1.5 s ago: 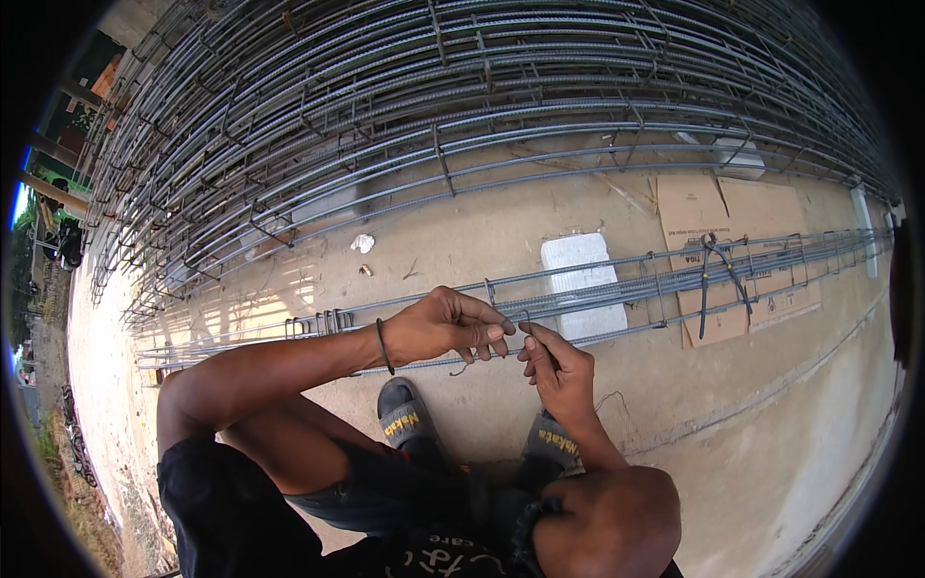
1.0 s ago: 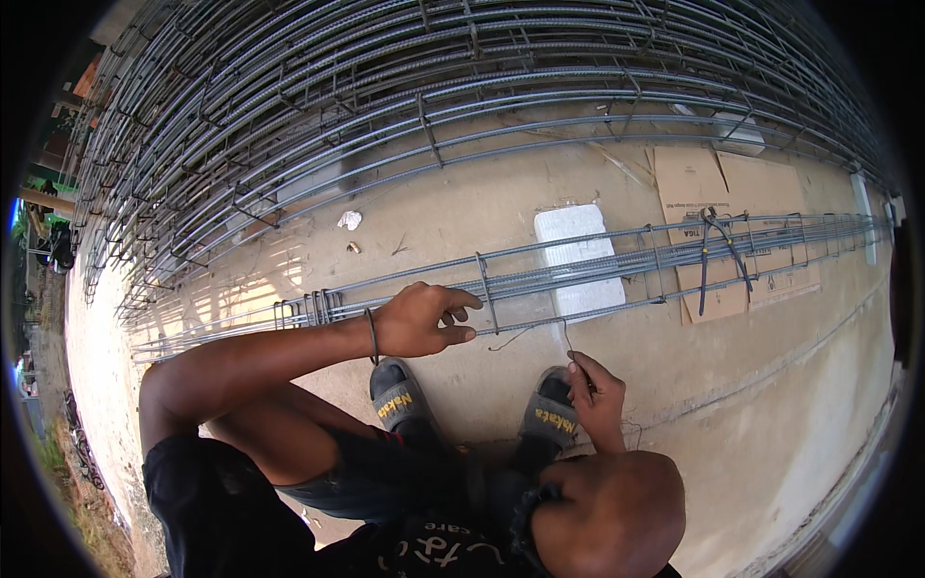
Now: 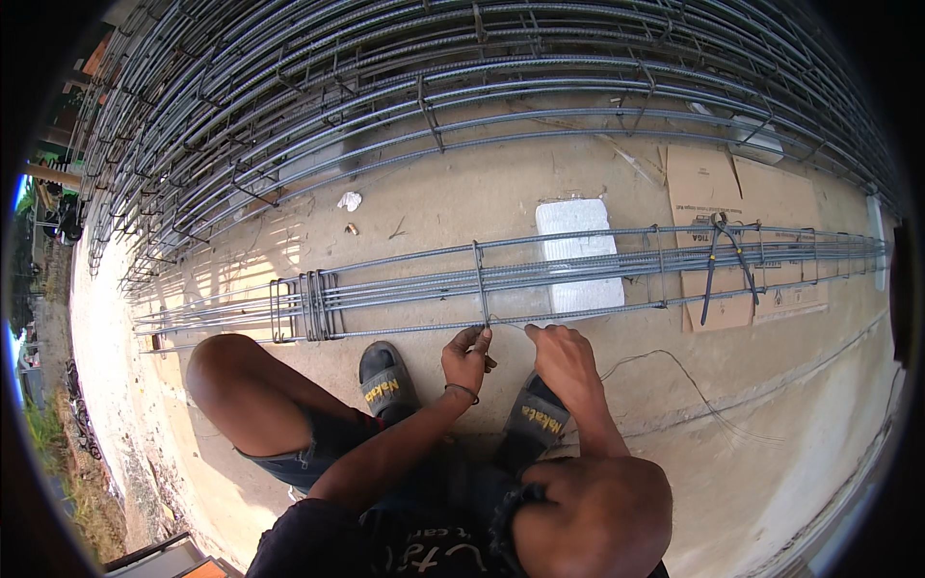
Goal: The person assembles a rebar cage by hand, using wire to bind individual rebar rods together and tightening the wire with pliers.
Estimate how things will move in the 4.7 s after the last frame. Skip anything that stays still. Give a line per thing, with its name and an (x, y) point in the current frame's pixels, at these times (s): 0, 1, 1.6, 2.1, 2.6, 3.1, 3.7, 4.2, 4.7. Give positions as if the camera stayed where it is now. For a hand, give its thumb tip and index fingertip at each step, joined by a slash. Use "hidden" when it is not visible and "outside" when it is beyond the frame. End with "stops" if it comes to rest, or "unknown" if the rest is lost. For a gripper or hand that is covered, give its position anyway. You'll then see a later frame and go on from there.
thin tie wire: (520, 327) (496, 361) (493, 355) (502, 329) (498, 331) (492, 322) stops
left hand: (484, 331)/(478, 333) (483, 317)/(489, 332) (482, 316)/(488, 333) (492, 314)/(489, 333) (493, 333)/(486, 342) (476, 302)/(482, 299) (467, 316)/(468, 314) (479, 325)/(483, 317) (478, 324)/(483, 320)
right hand: (548, 347)/(534, 334) (505, 381)/(497, 358) (498, 362)/(509, 349) (497, 326)/(497, 318) (500, 334)/(496, 321) (495, 328)/(500, 328) stops

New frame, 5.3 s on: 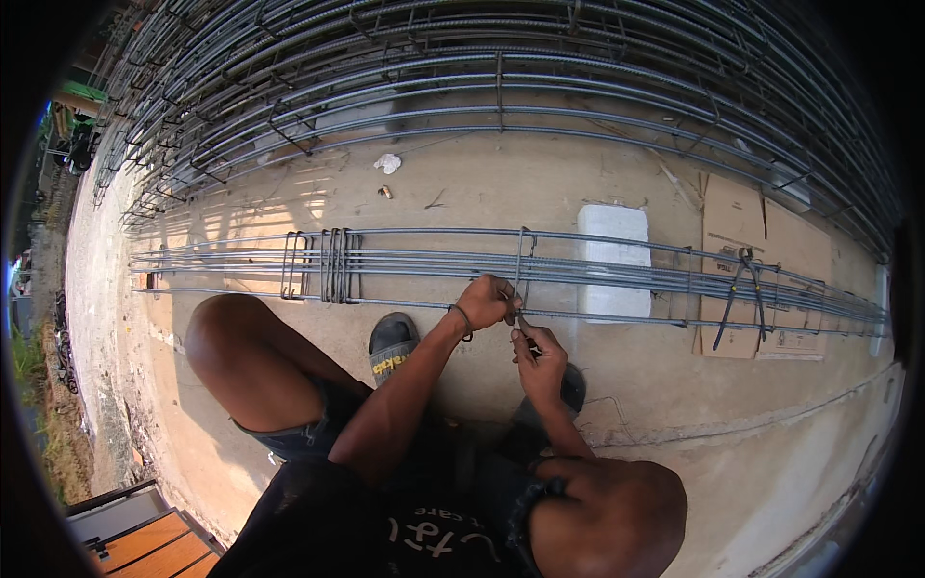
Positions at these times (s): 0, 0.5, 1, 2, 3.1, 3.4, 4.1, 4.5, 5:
thin tie wire: (517, 325) (515, 326) (515, 314) (506, 327) (504, 341) (502, 326) (515, 319) (558, 336) (546, 331)
left hand: (520, 303)/(514, 308) (518, 305)/(509, 310) (518, 292)/(505, 303) (520, 298)/(510, 304) (501, 298)/(486, 299) (491, 345)/(499, 343) (564, 324)/(559, 322) (495, 282)/(490, 317) (518, 315)/(509, 329)
right hand: (516, 334)/(518, 321) (525, 329)/(518, 321) (514, 324)/(520, 314) (501, 345)/(507, 340) (510, 322)/(519, 321) (514, 304)/(524, 312) (495, 336)/(500, 330) (579, 358)/(585, 350) (723, 322)/(744, 304)

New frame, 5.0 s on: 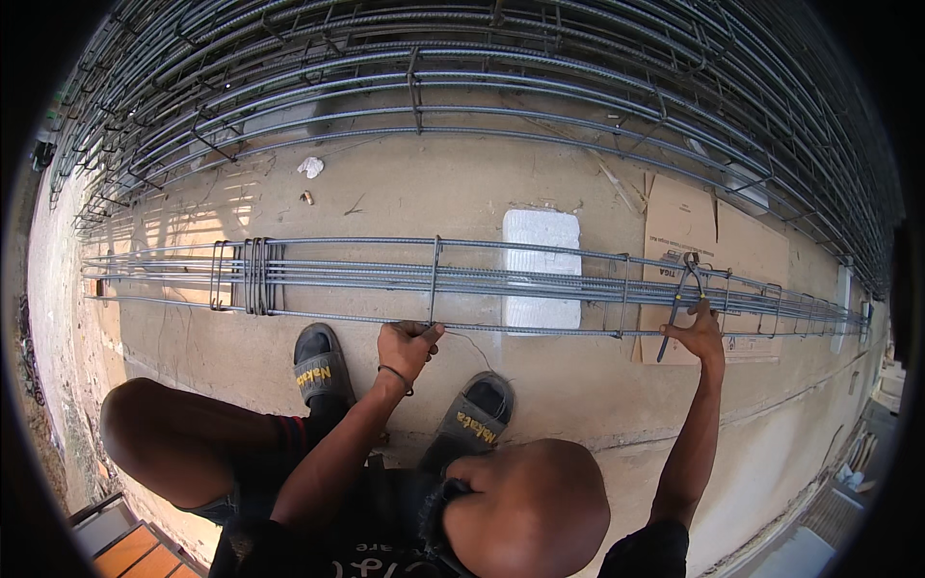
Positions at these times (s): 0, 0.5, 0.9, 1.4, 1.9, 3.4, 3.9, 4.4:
dark pliers with yellow-banded handles: (687, 289) (604, 291) (517, 351) (474, 356) (476, 361) (481, 367) (450, 388) (488, 367)
thin tie wire: (470, 342) (470, 338) (466, 340) (463, 351) (468, 355) (473, 355) (470, 473) hidden
left hand: (441, 326)/(432, 340) (413, 325)/(440, 333) (457, 334)/(468, 345) (467, 349)/(469, 348) (471, 355)/(481, 348) (471, 365)/(483, 351) (465, 330)/(468, 353) (492, 329)/(496, 344)
right hand: (667, 330)/(691, 311) (632, 343)/(608, 318) (569, 410)/(551, 380) (504, 402)/(514, 363) (505, 396)/(520, 365) (511, 409)/(516, 388) (477, 422)/(475, 411) (526, 396)/(538, 397)

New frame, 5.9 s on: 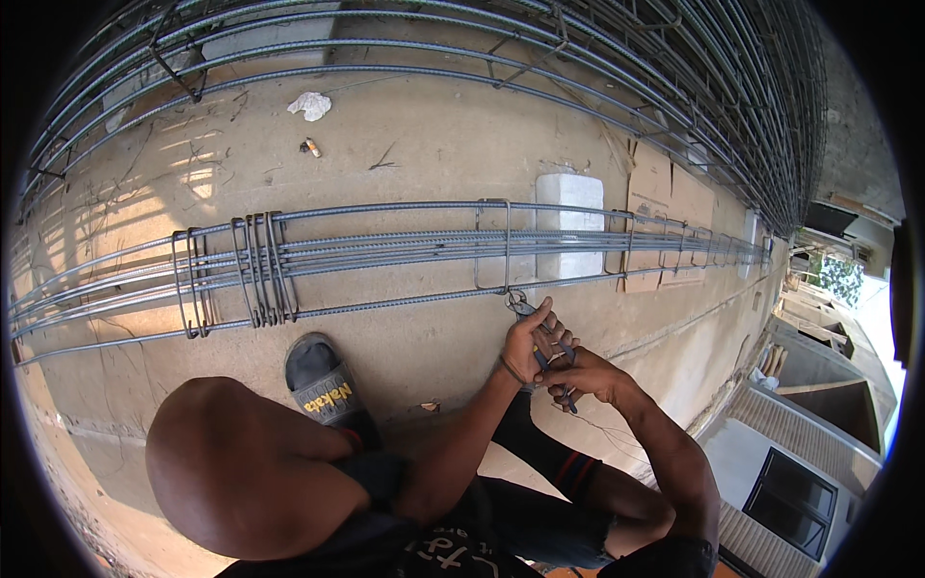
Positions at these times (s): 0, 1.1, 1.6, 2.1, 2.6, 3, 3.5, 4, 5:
dark pliers with yellow-banded handles: (543, 347) (538, 335) (543, 348) (540, 325) (543, 340) (543, 344) (553, 348) (545, 345) (589, 247)
left hand: (547, 301)/(553, 320) (532, 293)/(536, 310) (536, 305)/(548, 325) (549, 304)/(550, 320) (526, 306)/(519, 314) (525, 307)/(524, 306) (549, 302)/(556, 311) (549, 307)/(551, 321) (506, 300)/(511, 304)
right hand: (542, 382)/(549, 381) (571, 376)/(577, 352) (541, 432)/(529, 447) (571, 367)/(574, 346) (563, 374)/(550, 366) (559, 365)/(563, 364) (575, 392)/(569, 377) (538, 424)/(528, 417) (586, 310)/(600, 288)

